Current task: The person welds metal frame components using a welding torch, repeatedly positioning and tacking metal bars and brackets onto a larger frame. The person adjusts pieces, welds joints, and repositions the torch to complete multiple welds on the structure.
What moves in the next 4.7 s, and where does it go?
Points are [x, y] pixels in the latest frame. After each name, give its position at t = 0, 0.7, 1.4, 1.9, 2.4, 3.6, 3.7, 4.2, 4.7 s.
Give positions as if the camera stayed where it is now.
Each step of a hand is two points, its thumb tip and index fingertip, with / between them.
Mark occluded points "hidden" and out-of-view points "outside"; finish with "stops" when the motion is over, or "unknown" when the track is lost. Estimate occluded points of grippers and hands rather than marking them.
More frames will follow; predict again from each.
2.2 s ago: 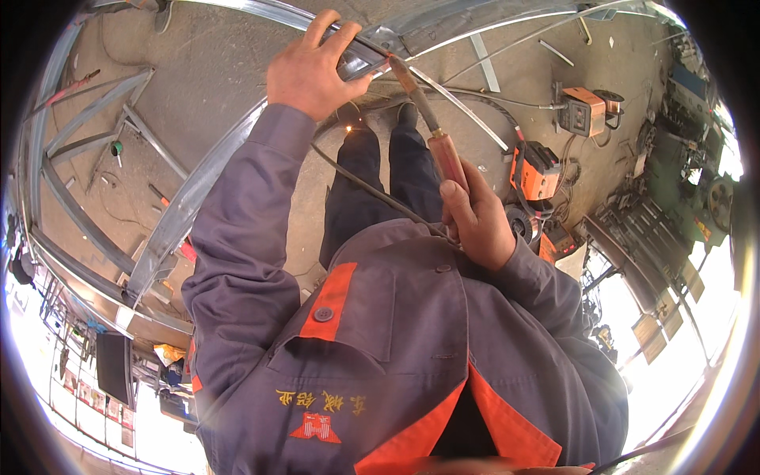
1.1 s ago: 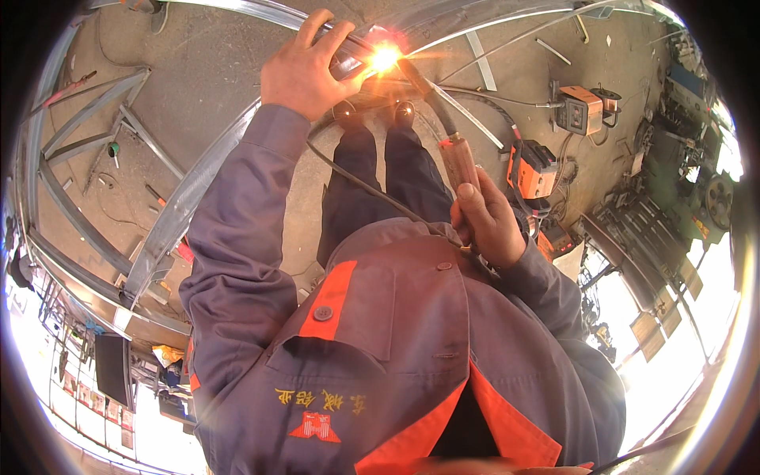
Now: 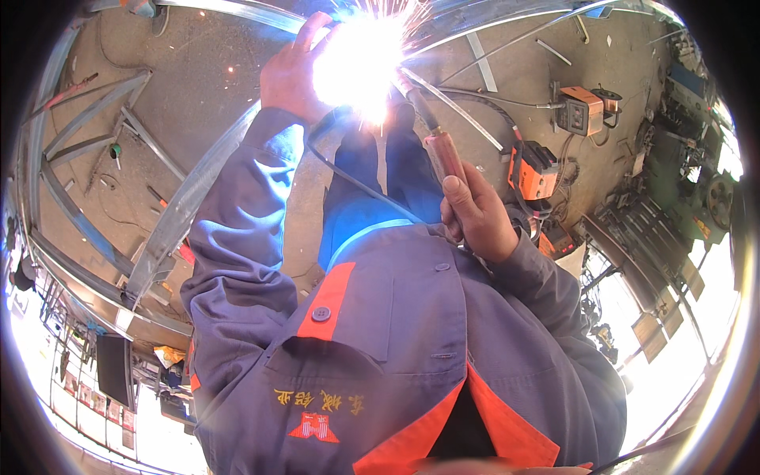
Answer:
welding torch with red handle: [444, 156] [575, 170] [650, 142] [629, 121] [575, 126] [552, 23] [549, 8] outside outside
left hand: [350, 75]/[344, 29] [347, 79]/[336, 17] [394, 196]/[382, 192] [490, 163]/[492, 169] [572, 178]/[558, 150] [579, 53]/[574, 51] [578, 44]/[569, 42] [547, 1]/[525, 2] [536, 8]/[524, 13]
right hand: [449, 177]/[435, 173] [580, 191]/[558, 167] [649, 155]/[654, 138] [628, 139]/[619, 125] [583, 153]/[567, 113] [603, 3]/outside [602, 2]/outside outside [608, 4]/outside

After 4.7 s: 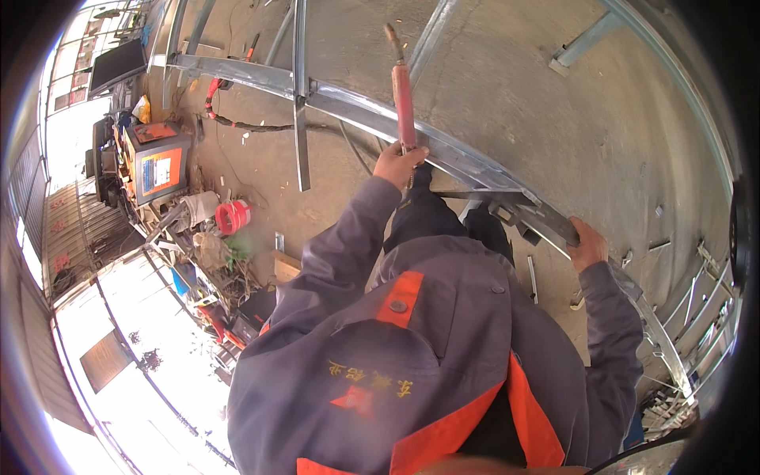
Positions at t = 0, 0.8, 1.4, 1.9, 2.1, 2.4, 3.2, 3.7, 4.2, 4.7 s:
welding torch with red handle: [403, 100] [382, 102] [412, 97] [411, 91] [412, 97] [410, 101] [435, 134] [380, 72] [336, 121] [325, 116]
left hand: [424, 152]/[420, 153] [415, 145]/[412, 145] [407, 146]/[403, 142] [408, 146]/[407, 142] [409, 146]/[408, 142] [410, 158]/[407, 151] [411, 212]/[410, 195] [347, 117]/[349, 123] [351, 113]/[356, 120] [353, 116]/[356, 120]
right hand: [568, 247]/[572, 218] [565, 243]/[560, 220] [549, 241]/[552, 230] [542, 237]/[547, 224] [540, 238]/[543, 223] [543, 242]/[550, 217] [394, 165]/[407, 142] [382, 73]/[377, 62] [327, 124]/[344, 127] [318, 116]/[335, 127]

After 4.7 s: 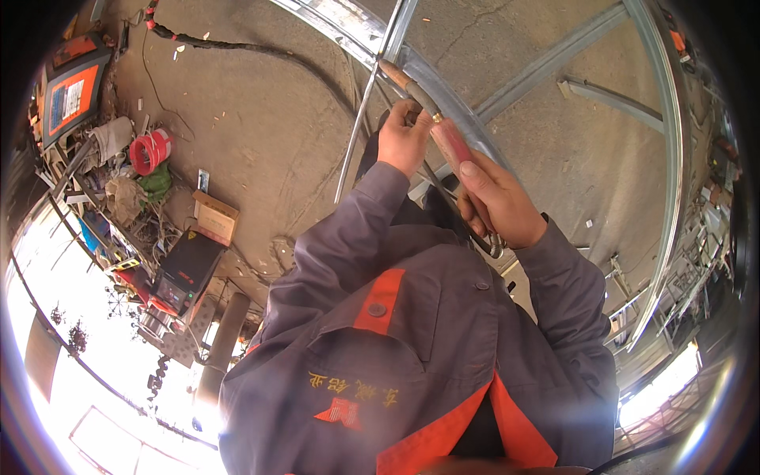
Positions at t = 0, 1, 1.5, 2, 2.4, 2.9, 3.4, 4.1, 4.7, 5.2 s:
welding torch with red handle: [452, 145] [451, 144] [456, 148] [449, 146] [449, 146] [448, 146] [462, 155] [447, 150] [460, 157] [580, 314]
left hand: [428, 113]/[421, 114] [429, 114]/[425, 105] [430, 112]/[423, 113] [434, 119]/[428, 108] [435, 111]/[431, 111] [431, 110]/[425, 107] [431, 110]/[424, 111] [431, 112]/[425, 103] [428, 105]/[421, 109] [436, 162]/[429, 174]
right hand: [466, 161]/[444, 153] [463, 164]/[447, 159] [470, 166]/[451, 159] [461, 165]/[445, 162] [461, 165]/[445, 165] [459, 167]/[442, 165] [473, 174]/[454, 164] [459, 169]/[441, 165] [471, 181]/[451, 167] [584, 339]/[577, 274]

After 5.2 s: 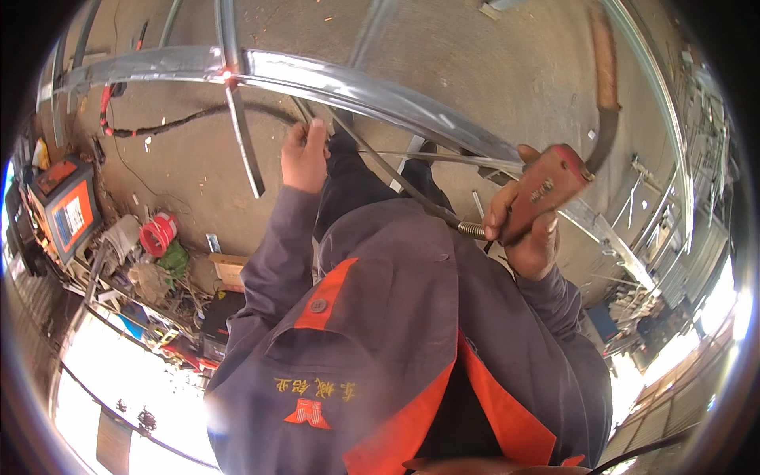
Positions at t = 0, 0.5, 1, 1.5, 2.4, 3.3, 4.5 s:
welding torch with red handle: [544, 190] [596, 229] [572, 196] [564, 193] [482, 252] [334, 337] [368, 260]
long flat metal bar: [457, 158] [457, 158] [457, 158] [457, 158] [457, 158] [449, 131] [617, 308]
left hand: [317, 121]/[323, 136] [490, 223]/[500, 205] [514, 197]/[523, 174] [513, 196]/[520, 172] [463, 285]/[468, 258] [383, 327]/[383, 322] [396, 280]/[394, 274]
right hand: [558, 217]/[520, 146] [576, 228]/[574, 223] [557, 202]/[559, 188] [549, 201]/[552, 187] [457, 290]/[474, 247] [424, 153]/[439, 137] [553, 304]/[552, 294]

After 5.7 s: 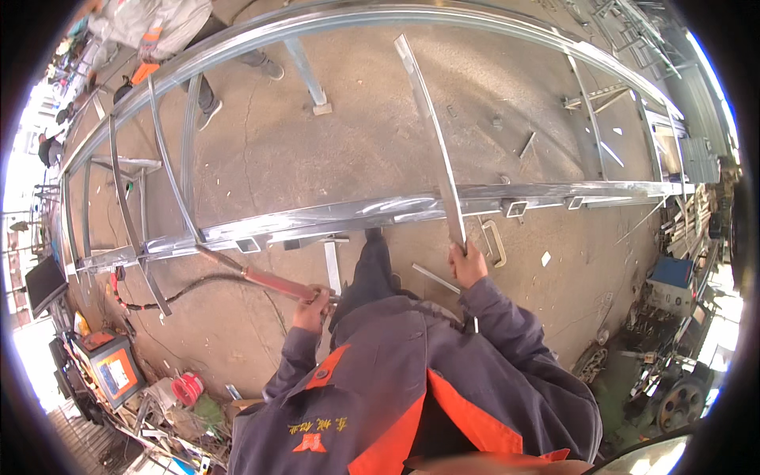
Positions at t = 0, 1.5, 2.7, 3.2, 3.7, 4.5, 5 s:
welding torch with red handle: [277, 283] [318, 271] stops
long flat metal bar: [441, 160] [369, 102] hidden [369, 111] stops
left hand: [323, 291]/[327, 293] [357, 281]/[357, 282] [354, 278]/[354, 279] stops
right hand: [452, 249]/[453, 252] [372, 114]/[378, 108] unknown

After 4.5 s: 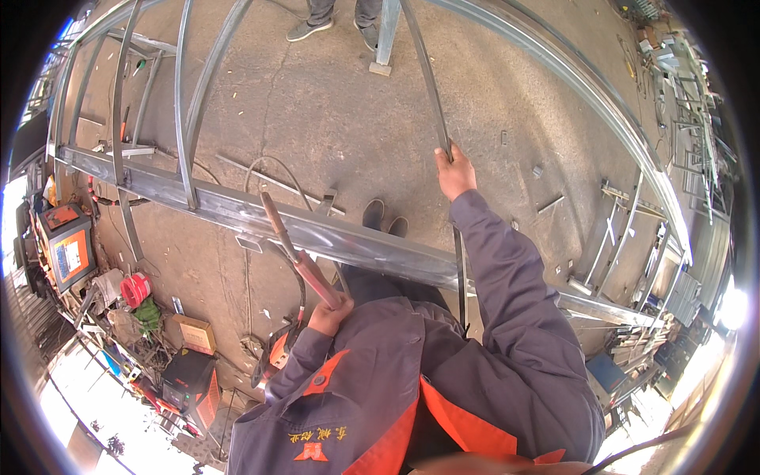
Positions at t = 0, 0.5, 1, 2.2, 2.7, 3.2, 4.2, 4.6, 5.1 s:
long flat metal bar: [445, 142] [446, 143] [440, 143] [438, 142] [438, 144] [438, 142] [456, 254] [458, 256] [456, 262]

